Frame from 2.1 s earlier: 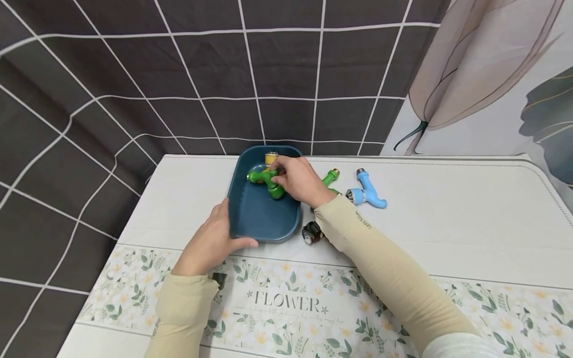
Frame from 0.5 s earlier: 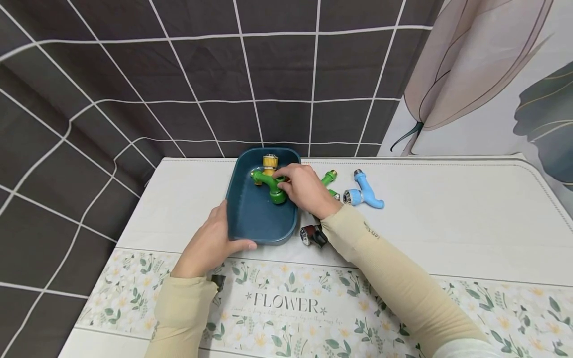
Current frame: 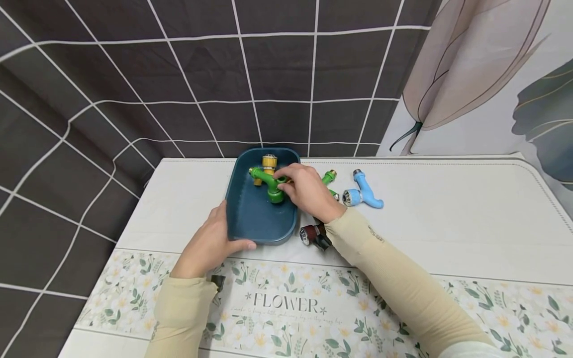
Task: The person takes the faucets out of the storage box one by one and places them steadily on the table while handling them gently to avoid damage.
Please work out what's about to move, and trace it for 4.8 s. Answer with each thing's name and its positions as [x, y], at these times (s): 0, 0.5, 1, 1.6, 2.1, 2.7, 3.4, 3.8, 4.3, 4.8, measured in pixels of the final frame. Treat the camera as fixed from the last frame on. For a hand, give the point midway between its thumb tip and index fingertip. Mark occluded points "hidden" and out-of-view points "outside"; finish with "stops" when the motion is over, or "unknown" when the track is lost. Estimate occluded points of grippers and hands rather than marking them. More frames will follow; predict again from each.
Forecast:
green faucet: [270, 183] [273, 182] [278, 182] [285, 181] [287, 180] [295, 182] [311, 186] [320, 189] [333, 195] [345, 203]
right hand: [278, 181] [281, 182] [287, 186] [297, 187] [301, 187] [309, 191] [328, 196] [338, 201] [353, 206] [365, 217]

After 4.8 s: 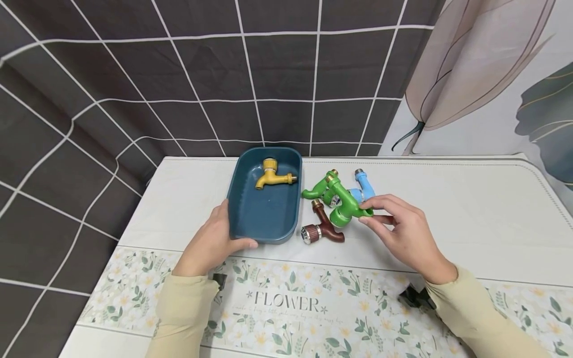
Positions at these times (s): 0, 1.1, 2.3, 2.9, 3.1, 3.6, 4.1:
green faucet: [346, 203] [362, 220] [367, 227] [368, 229] stops
right hand: [367, 216] [381, 232] [384, 239] [386, 240] [387, 241] [390, 240] [391, 238]

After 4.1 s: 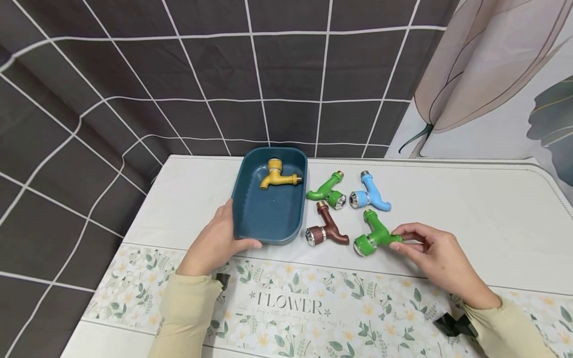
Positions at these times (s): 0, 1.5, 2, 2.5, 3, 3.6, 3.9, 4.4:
right hand: [397, 242] [399, 251] [397, 251] [397, 252] [396, 249] [398, 234] [398, 229] [393, 218]

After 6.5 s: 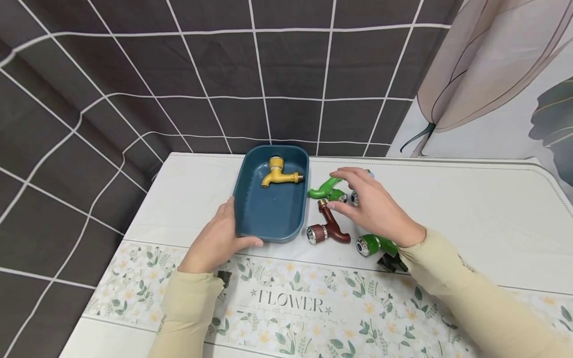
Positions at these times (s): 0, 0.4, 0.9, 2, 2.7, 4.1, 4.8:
right hand: [334, 190] [319, 186] [309, 182] [287, 177] [280, 180] [282, 189] [283, 188]

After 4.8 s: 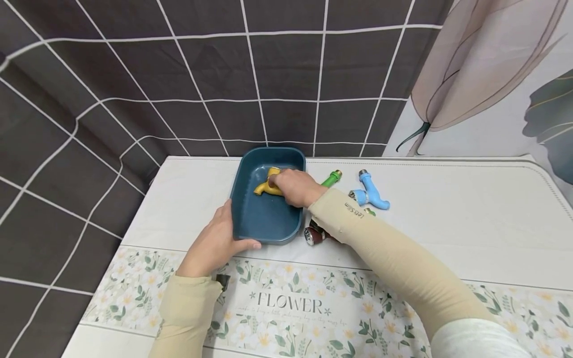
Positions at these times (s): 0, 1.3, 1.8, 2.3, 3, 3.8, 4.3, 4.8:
right hand: [280, 190] [277, 188] [275, 187] [275, 187] [279, 187] [285, 190] [288, 190] [292, 191]

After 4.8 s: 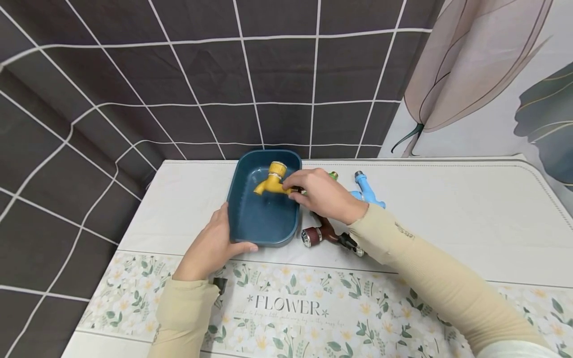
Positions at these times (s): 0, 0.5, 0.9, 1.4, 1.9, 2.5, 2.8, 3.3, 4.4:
yellow faucet: [274, 182] [283, 184] [289, 184] [297, 185] [306, 185] [321, 185] [327, 182] [341, 183] [383, 187]
right hand: [288, 193] [298, 195] [306, 196] [314, 197] [324, 197] [339, 199] [345, 198] [361, 198] [403, 205]

